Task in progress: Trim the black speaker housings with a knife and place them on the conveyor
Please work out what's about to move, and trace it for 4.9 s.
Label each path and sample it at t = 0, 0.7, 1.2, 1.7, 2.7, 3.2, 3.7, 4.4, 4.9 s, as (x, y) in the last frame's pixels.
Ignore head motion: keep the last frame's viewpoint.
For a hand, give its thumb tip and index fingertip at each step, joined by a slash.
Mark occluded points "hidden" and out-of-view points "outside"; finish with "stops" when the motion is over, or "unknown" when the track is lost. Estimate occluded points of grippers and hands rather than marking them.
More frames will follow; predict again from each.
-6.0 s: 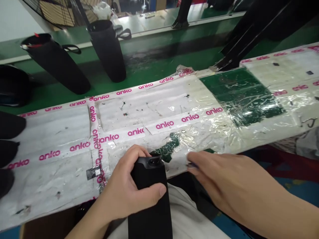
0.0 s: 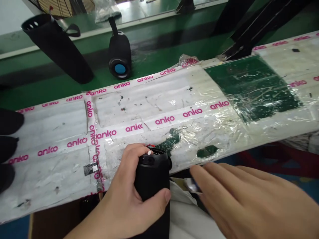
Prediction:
blue utility knife: (192, 186) (170, 175) (171, 169) (170, 178) (186, 176) (187, 176) (182, 172) (182, 167) (230, 168)
black speaker housing: (152, 193) (152, 188) (155, 188) (153, 193) (164, 190) (156, 196) (159, 193) (162, 190) (162, 196)
left hand: (159, 183)/(154, 154) (158, 188)/(157, 156) (159, 186)/(159, 153) (163, 183)/(155, 152) (169, 185)/(163, 155) (160, 191)/(163, 152) (164, 190)/(170, 157) (167, 189)/(172, 158) (174, 190)/(169, 157)
right hand: (213, 188)/(186, 173) (197, 180)/(172, 165) (201, 185)/(179, 174) (200, 179)/(175, 169) (217, 189)/(193, 181) (202, 172)/(184, 166) (197, 168)/(181, 162) (207, 174)/(193, 175) (240, 172)/(218, 169)

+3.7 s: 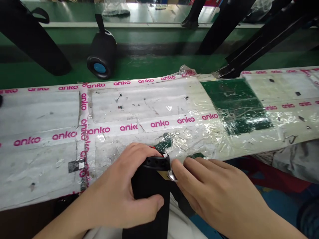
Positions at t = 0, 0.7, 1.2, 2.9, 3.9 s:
blue utility knife: (171, 176) (171, 171) (215, 174) (176, 171) (206, 187)
black speaker housing: (149, 195) (151, 192) (150, 198) (159, 191) (134, 203)
left hand: (153, 193)/(162, 160) (156, 192)/(164, 161) (162, 193)/(162, 160) (164, 186)/(167, 165) (141, 174)/(134, 165)
right hand: (186, 173)/(172, 166) (194, 179)/(182, 180) (223, 179)/(205, 175) (200, 182)/(182, 173) (201, 182)/(196, 184)

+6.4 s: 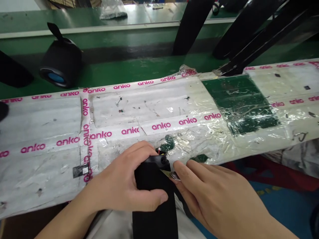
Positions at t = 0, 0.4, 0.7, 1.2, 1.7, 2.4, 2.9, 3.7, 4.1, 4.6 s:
blue utility knife: (174, 176) (173, 175) (171, 175) (171, 174) (170, 174) (171, 170) (213, 177) (200, 178) (194, 187) (170, 186)
black speaker housing: (154, 196) (153, 193) (152, 191) (152, 190) (151, 190) (152, 187) (159, 196) (174, 199) (136, 208) (136, 205)
left hand: (160, 194)/(160, 168) (158, 194)/(157, 172) (157, 194)/(155, 172) (157, 194)/(154, 173) (158, 192)/(155, 171) (168, 195)/(153, 171) (172, 182)/(161, 156) (184, 200)/(169, 156) (154, 195)/(148, 164) (151, 197)/(157, 166)
right hand: (181, 174)/(174, 170) (185, 172)/(178, 176) (183, 172)/(175, 174) (183, 172)/(177, 177) (183, 172)/(172, 172) (193, 176)/(182, 176) (191, 178)/(191, 158) (197, 196)/(182, 163) (188, 191)/(175, 174) (185, 188)/(167, 174)

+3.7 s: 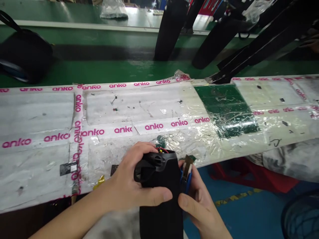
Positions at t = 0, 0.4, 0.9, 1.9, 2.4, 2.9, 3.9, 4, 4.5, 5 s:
blue utility knife: (186, 177) (180, 185) (158, 184) (157, 181) (156, 185) (156, 185) (153, 175) (152, 174) (195, 181) (183, 189)
black speaker housing: (160, 196) (123, 204) (123, 202) (127, 202) (128, 203) (129, 201) (134, 206) (133, 210) (133, 211) (153, 204)
left hand: (170, 197)/(158, 155) (142, 192)/(138, 162) (138, 195)/(147, 164) (140, 186)/(143, 170) (142, 187)/(142, 168) (142, 187)/(143, 169) (144, 181)/(145, 171) (145, 182)/(145, 170) (141, 185)/(142, 169) (157, 191)/(165, 152)
right hand: (182, 193)/(172, 163) (175, 189)/(164, 172) (172, 185)/(156, 172) (178, 194)/(163, 188) (171, 183)/(159, 179) (172, 186)/(160, 182) (177, 191)/(165, 184) (180, 186)/(164, 179) (189, 185)/(183, 189) (155, 200)/(165, 167)

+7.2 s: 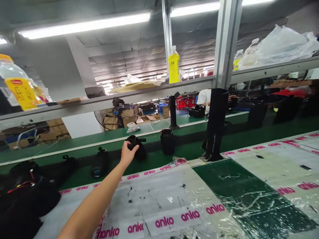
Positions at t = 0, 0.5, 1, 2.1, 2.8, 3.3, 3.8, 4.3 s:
black speaker housing: (137, 148) outside outside outside outside outside outside outside
left hand: (138, 143)/(135, 141) (111, 234)/(115, 214) outside/(120, 226) outside outside outside outside outside

